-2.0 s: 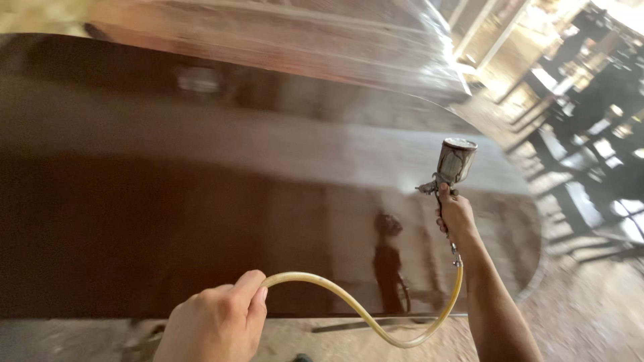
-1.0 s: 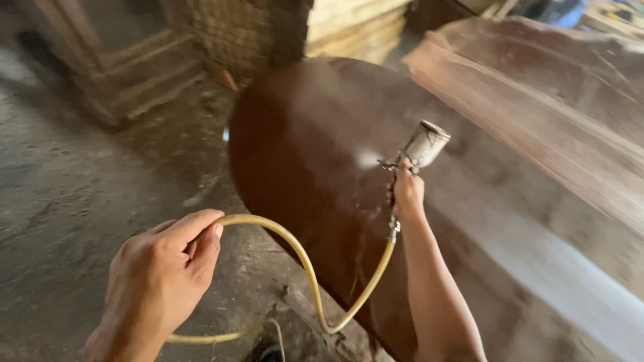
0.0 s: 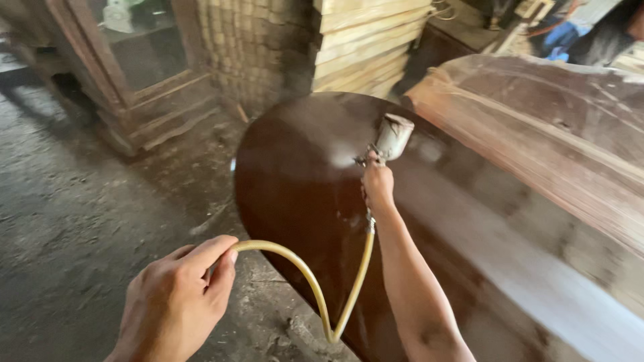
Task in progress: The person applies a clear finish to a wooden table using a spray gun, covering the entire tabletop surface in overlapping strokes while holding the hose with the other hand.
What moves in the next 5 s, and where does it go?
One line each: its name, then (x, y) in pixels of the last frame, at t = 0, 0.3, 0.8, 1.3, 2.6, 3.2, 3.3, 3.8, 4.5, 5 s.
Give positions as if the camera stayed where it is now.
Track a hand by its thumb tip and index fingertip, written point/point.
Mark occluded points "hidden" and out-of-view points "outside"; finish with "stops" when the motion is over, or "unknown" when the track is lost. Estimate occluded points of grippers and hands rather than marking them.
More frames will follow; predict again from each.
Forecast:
metal spray gun with paint cup: (383, 150) (441, 187) (522, 243) (636, 310) outside outside outside (575, 252) (503, 213) (442, 186)
yellow air hose: (324, 317) (368, 354) outside outside outside outside outside outside outside (346, 336)
left hand: (231, 254)/(231, 242) (291, 259)/(287, 246) (369, 292)/(363, 283) (437, 331)/(427, 327) outside (483, 350)/(472, 348) (463, 338)/(452, 337) (368, 319)/(367, 311) (305, 304)/(303, 286) (272, 261)/(270, 254)
right hand: (372, 153)/(366, 175) (430, 189)/(422, 213) (509, 249)/(499, 277) (618, 317)/(603, 346) outside outside outside (561, 253)/(550, 277) (490, 213)/(480, 235) (432, 187)/(422, 206)

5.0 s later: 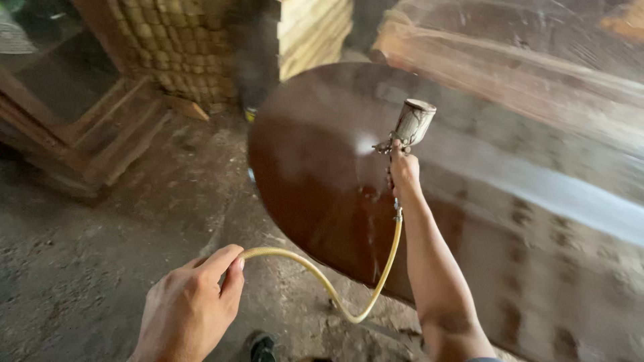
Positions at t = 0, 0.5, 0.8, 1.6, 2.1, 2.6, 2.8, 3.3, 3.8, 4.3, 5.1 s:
metal spray gun with paint cup: (406, 137) (295, 82) (331, 86) (512, 158) (611, 182) outside outside outside outside outside (540, 149)
yellow air hose: (344, 313) (264, 270) (313, 281) (451, 345) outside outside outside outside outside outside (479, 324)
left hand: (242, 264)/(239, 256) (153, 261)/(152, 246) (198, 263)/(194, 245) (347, 300)/(347, 278) (404, 317)/(402, 296) (507, 331)/(504, 320) (551, 336)/(552, 314) (616, 356)/(603, 340) (601, 349)/(589, 335) (508, 313)/(497, 302) (396, 295)/(384, 293)
right hand: (396, 141)/(391, 163) (285, 85)/(280, 105) (320, 94)/(316, 111) (500, 164)/(493, 189) (596, 192)/(582, 215) outside outside outside outside outside (527, 149)/(520, 174)

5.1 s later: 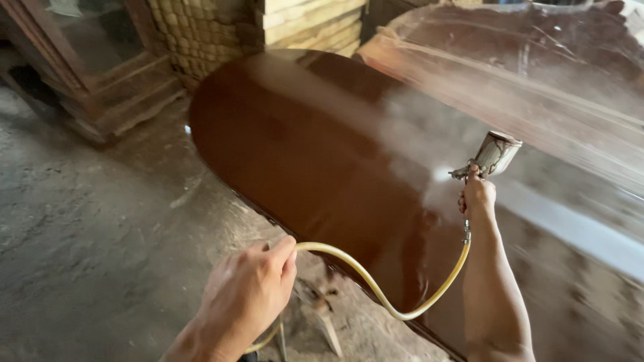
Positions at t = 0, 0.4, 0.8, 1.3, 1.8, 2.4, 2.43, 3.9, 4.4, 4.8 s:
metal spray gun with paint cup: (487, 164) (454, 148) (392, 125) (297, 84) (331, 95) (438, 151) (444, 153) (595, 232) outside outside
yellow air hose: (389, 309) (366, 295) (306, 260) (224, 224) (264, 240) (361, 312) (367, 316) outside outside outside
left hand: (294, 255)/(286, 254) (272, 239)/(267, 235) (211, 197)/(209, 191) (120, 153)/(124, 145) (165, 173)/(164, 165) (276, 245)/(267, 247) (281, 248)/(273, 249) (420, 282)/(404, 289) (494, 315)/(476, 317) (536, 330)/(520, 330)
right hand: (475, 163)/(467, 186) (444, 149)/(436, 170) (384, 126)/(378, 148) (288, 87)/(284, 105) (323, 98)/(318, 119) (426, 154)/(419, 180) (431, 157)/(424, 182) (578, 245)/(568, 260) outside outside

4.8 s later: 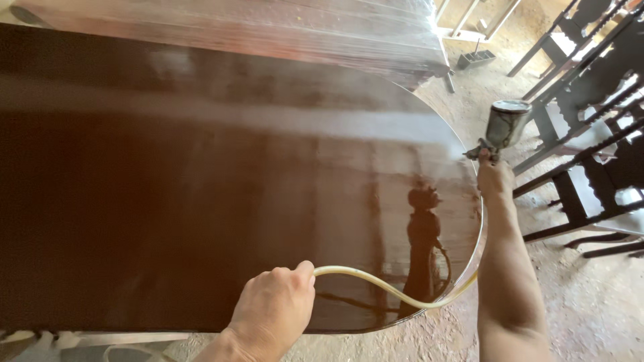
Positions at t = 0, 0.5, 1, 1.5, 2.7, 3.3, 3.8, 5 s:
metal spray gun with paint cup: (498, 138) (481, 141) (379, 132) (298, 114) (26, 114) outside (100, 100) (313, 110)
yellow air hose: (402, 297) (381, 305) (311, 318) (245, 319) outside outside outside (268, 334)
left hand: (312, 277)/(302, 284) (278, 298)/(268, 305) (155, 349)/(145, 356) outside outside outside outside outside
right hand: (484, 148)/(489, 170) (466, 149)/(466, 167) (371, 136)/(372, 163) (288, 116)/(293, 141) (14, 121)/(33, 150) outside (91, 110)/(109, 138) (303, 119)/(309, 147)

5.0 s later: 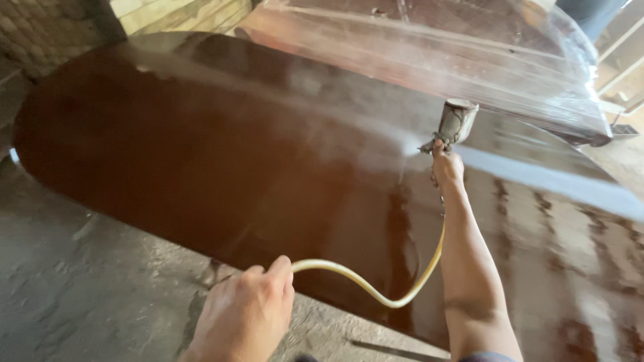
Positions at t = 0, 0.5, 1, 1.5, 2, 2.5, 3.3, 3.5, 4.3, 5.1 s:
metal spray gun with paint cup: (450, 134) (499, 152) (572, 186) outside (566, 167) (479, 133) (363, 100) (323, 92) (190, 50) (332, 96)
yellow air hose: (383, 301) (421, 312) (469, 323) (487, 312) (452, 302) (396, 281) (306, 265) (261, 261) (150, 242) (303, 291)
left hand: (288, 279)/(279, 280) (338, 271)/(328, 270) (390, 264)/(382, 266) (410, 272)/(404, 273) (364, 270)/(356, 268) (286, 276)/(275, 279) (167, 271)/(156, 276) (103, 263)/(95, 270) outside (167, 280)/(163, 284)
right hand: (438, 139)/(434, 165) (488, 161)/(481, 179) (561, 193)/(550, 210) (631, 209)/(630, 224) (551, 170)/(538, 192) (469, 133)/(462, 154) (353, 101)/(352, 124) (314, 92)/(313, 116) (180, 49)/(183, 76) (324, 100)/(325, 125)

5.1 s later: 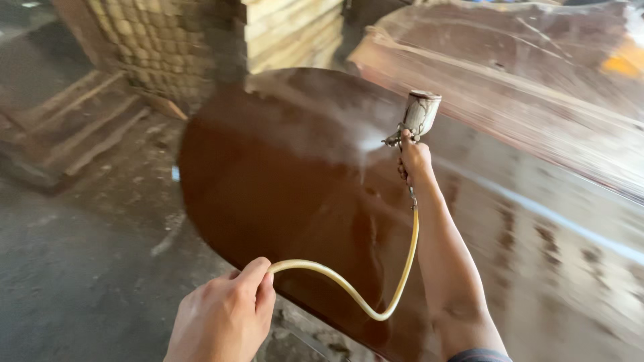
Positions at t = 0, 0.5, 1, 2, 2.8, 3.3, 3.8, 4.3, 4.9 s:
metal spray gun with paint cup: (414, 126) (510, 164) (569, 186) outside outside (584, 199) (495, 157) (426, 134) (320, 93)
yellow air hose: (370, 313) (435, 351) outside outside outside (480, 360) (417, 323) (358, 310) (246, 270)
left hand: (266, 278)/(260, 280) (350, 302)/(338, 304) (384, 316)/(373, 316) (480, 337)/(473, 337) (471, 329)/(461, 328) (385, 306)/(375, 310) (326, 288)/(316, 297) (261, 275)/(254, 279) (134, 246)/(131, 243)
right hand: (405, 129)/(401, 152) (497, 169)/(491, 196) (553, 187)/(544, 213) outside outside (572, 200)/(559, 224) (486, 156)/(477, 180) (417, 134)/(409, 157) (312, 93)/(305, 115)

